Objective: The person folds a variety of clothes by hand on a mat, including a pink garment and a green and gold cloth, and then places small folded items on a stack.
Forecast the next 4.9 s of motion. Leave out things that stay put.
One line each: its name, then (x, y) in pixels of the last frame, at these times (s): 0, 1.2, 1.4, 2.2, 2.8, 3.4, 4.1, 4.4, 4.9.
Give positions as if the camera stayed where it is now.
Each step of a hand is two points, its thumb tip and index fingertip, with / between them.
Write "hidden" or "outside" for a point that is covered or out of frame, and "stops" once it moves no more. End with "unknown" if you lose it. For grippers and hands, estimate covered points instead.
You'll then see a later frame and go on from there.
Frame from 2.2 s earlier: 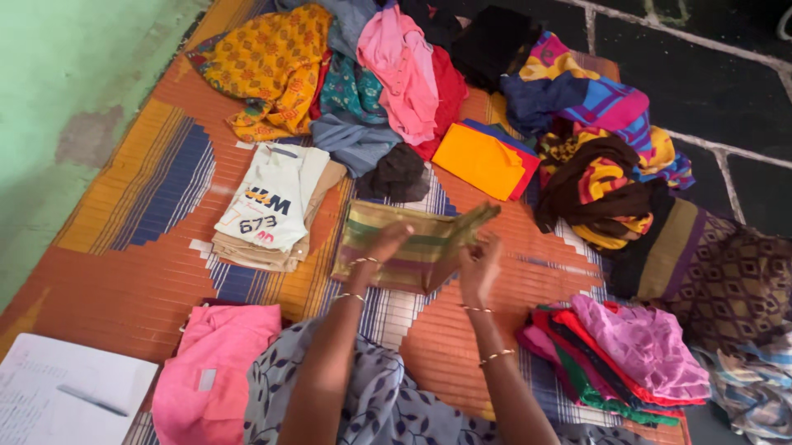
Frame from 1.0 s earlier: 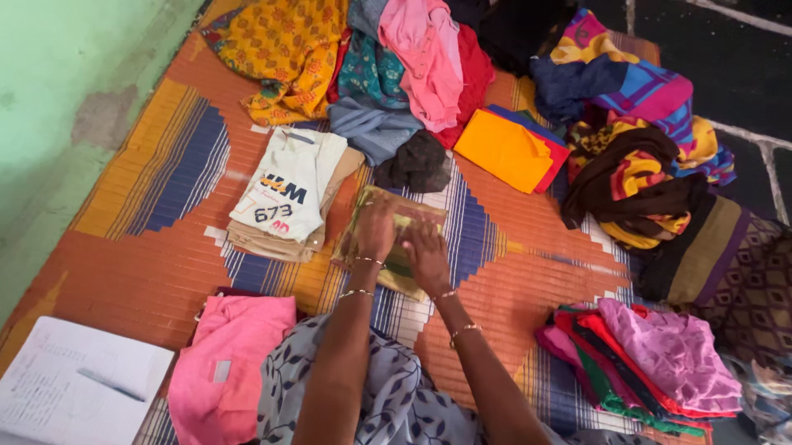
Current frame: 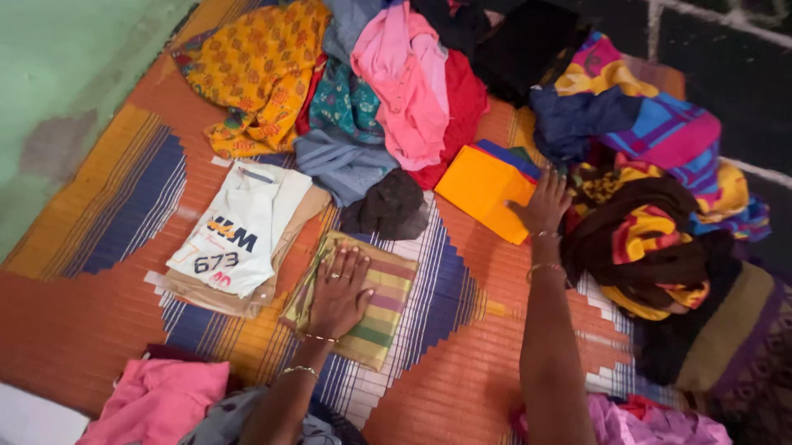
folded orange cloth: (486, 192) (443, 345) (446, 340) (442, 352) (307, 317) hidden hidden hidden (391, 298)
folded red cloth: (507, 167) (454, 435) (481, 431) outside (366, 372) (369, 371) (377, 385) (354, 411) outside
folded blue cloth: (509, 158) outside outside hidden hidden hidden hidden hidden hidden
dark green garment: (520, 152) (519, 382) (524, 395) (519, 412) stops
left hand: (371, 289)/(365, 255) (337, 277)/(329, 257) (335, 288)/(339, 280) (317, 267)/(319, 263) (367, 312)/(395, 302) (367, 314)/(398, 303) (362, 324)/(395, 309) (363, 321)/(397, 301) (363, 314)/(394, 287)
right hand: (508, 200)/(553, 167) (458, 379)/(505, 368) (456, 369)/(487, 339) (454, 348)/(482, 330) (331, 420)/(348, 400) (524, 298)/(513, 295) (485, 315)/(460, 307) (487, 349)/(485, 313) (418, 378)/(420, 355)

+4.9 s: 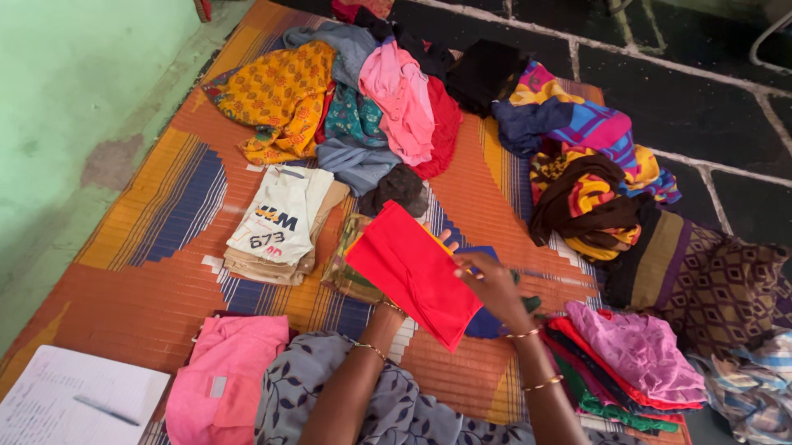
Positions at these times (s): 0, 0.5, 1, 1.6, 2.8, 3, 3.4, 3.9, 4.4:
folded orange cloth: (427, 230) (356, 257) (379, 256) (435, 254) (379, 258) stops
folded red cloth: (413, 272) (395, 259) (382, 248) (438, 313) (433, 266) (433, 262) stops
folded blue cloth: (483, 287) (483, 287) (483, 287) (483, 287) (477, 266) (481, 272) (489, 287) (527, 286) (498, 241)
left hand: (408, 243)/(426, 226) (402, 252)/(422, 236) (393, 250)/(400, 244) (427, 253)/(424, 242) (373, 262)/(369, 266) (389, 260)/(346, 260) (425, 278)/(421, 276) (430, 256)/(455, 256) (439, 261)/(465, 260)
right hand: (456, 273)/(454, 260) (415, 288)/(414, 270) (407, 290)/(415, 276) (482, 243)/(473, 239) (508, 287)/(516, 275) (492, 290)/(513, 278) (489, 289)/(496, 280) (511, 291)/(504, 284) (453, 283)/(470, 256)

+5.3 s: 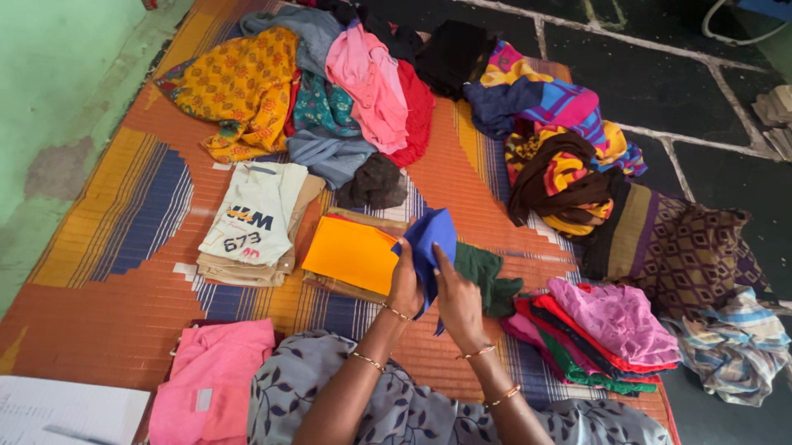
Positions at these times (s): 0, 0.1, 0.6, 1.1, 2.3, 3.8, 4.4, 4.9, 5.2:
folded blue cloth: (429, 250) (427, 248) (425, 236) (441, 254) (420, 269) (363, 244) (360, 255) (360, 262) (360, 262)
left hand: (401, 240)/(430, 234) (400, 241)/(429, 232) (418, 241)/(426, 239) (434, 252)/(443, 236) (379, 224)/(402, 222) (314, 233)/(323, 230) (376, 256)/(365, 232) (390, 267)/(360, 234) (389, 266)/(365, 234)
right hand: (437, 272)/(437, 244) (431, 278)/(429, 247) (425, 285)/(424, 250) (499, 260)/(476, 239) (450, 296)/(455, 291) (402, 244)/(411, 240) (396, 256)/(409, 257) (450, 276)/(458, 270) (477, 300)/(497, 279)

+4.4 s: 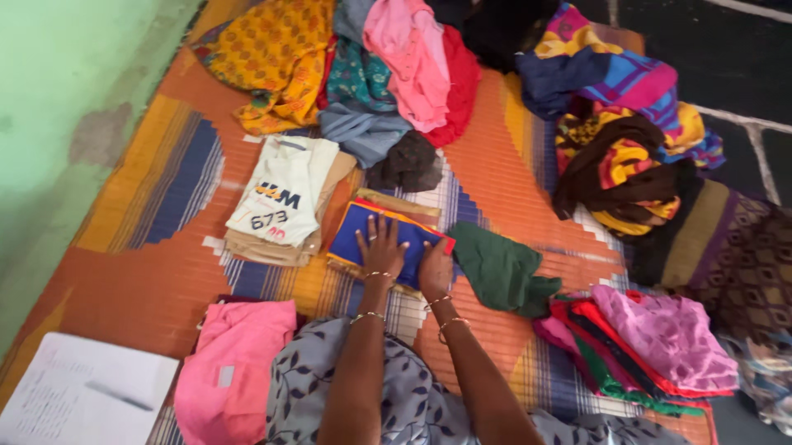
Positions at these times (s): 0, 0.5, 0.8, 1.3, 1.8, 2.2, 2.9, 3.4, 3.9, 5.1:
dark green garment: (500, 269) (500, 269) (499, 274) (532, 311) (543, 303) (510, 367) (497, 326) (733, 315) (669, 338) (656, 319)
left hand: (404, 242)/(394, 216) (419, 254)/(389, 217) (417, 253)/(394, 218) (497, 316)/(516, 262) (527, 306)/(529, 248) (517, 350)/(516, 335) (506, 275)/(508, 259) (451, 230)/(454, 223) (467, 263)/(469, 258) (295, 195)/(293, 188)
right hand: (426, 242)/(440, 244) (482, 269)/(491, 263) (509, 295)/(534, 275) (528, 263)/(523, 261) (556, 320)/(537, 266) (551, 294)/(543, 257) (510, 312)/(497, 307) outside/(780, 339) (610, 348)/(627, 324) (374, 282)/(374, 247)

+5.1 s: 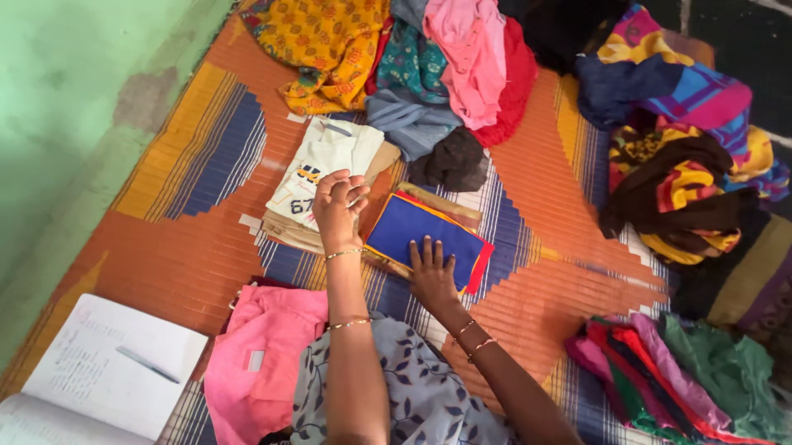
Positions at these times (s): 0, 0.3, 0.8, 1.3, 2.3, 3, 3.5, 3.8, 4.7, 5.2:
green and gold striped cloth: (442, 204) (442, 204) (422, 247) (186, 95) (209, 165) stops
folded orange cloth: (433, 213) (433, 213) (463, 285) (211, 135) (203, 251) stops
folded red cloth: (480, 267) (480, 267) (451, 301) (190, 96) (279, 162) stops
folded blue cloth: (423, 241) (427, 242) (340, 171) (238, 87) (220, 199) stops
light pink blouse: (468, 57) (468, 57) (468, 57) (468, 57) (468, 57) (468, 57) (468, 57) (476, 68) (448, 143) (501, 209)
left hand: (346, 183)/(345, 175) (327, 183)/(323, 178) (311, 194)/(309, 190) (201, 223)/(198, 222) (361, 167)/(362, 163) (433, 227)/(413, 205) (447, 244)/(421, 210) (447, 242)/(422, 210) (423, 209)/(418, 201) (450, 238)/(445, 232)
right hand: (409, 278)/(413, 243) (421, 259)/(417, 236) (441, 244)/(442, 237) (259, 150)/(259, 140) (408, 233)/(416, 202) (438, 198)/(435, 189) (457, 134)/(460, 118) (463, 142)/(466, 125) (464, 209)/(456, 206) (543, 261)/(531, 261)

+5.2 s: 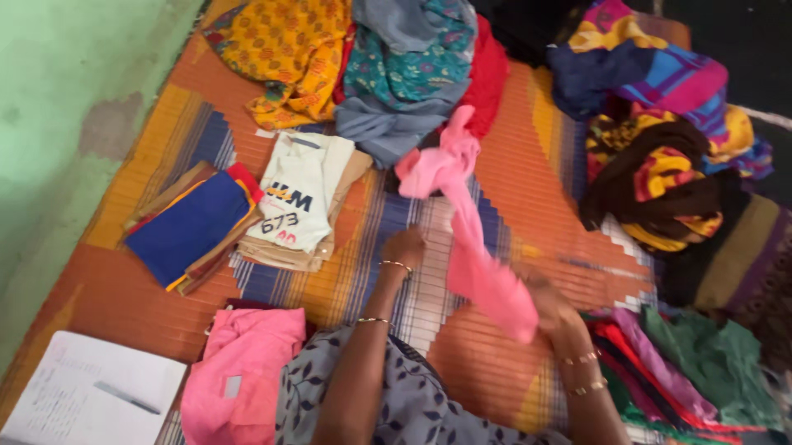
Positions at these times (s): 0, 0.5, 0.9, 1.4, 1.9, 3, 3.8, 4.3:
light pink blouse: (464, 216) (541, 356) (555, 310) (522, 303) (524, 309) (536, 292) outside outside
left hand: (427, 241)/(422, 235) (462, 257)/(455, 246) (360, 194)/(384, 188) (373, 251)/(360, 243) (385, 230)/(384, 226) (458, 242)/(460, 239) (508, 281)/(516, 274) outside
right hand: (518, 260)/(507, 260) (616, 397)/(597, 369) (731, 340)/(730, 327) (675, 288)/(673, 277) (648, 297)/(644, 288) (621, 288)/(608, 277) (662, 363)/(645, 345) outside/(694, 422)

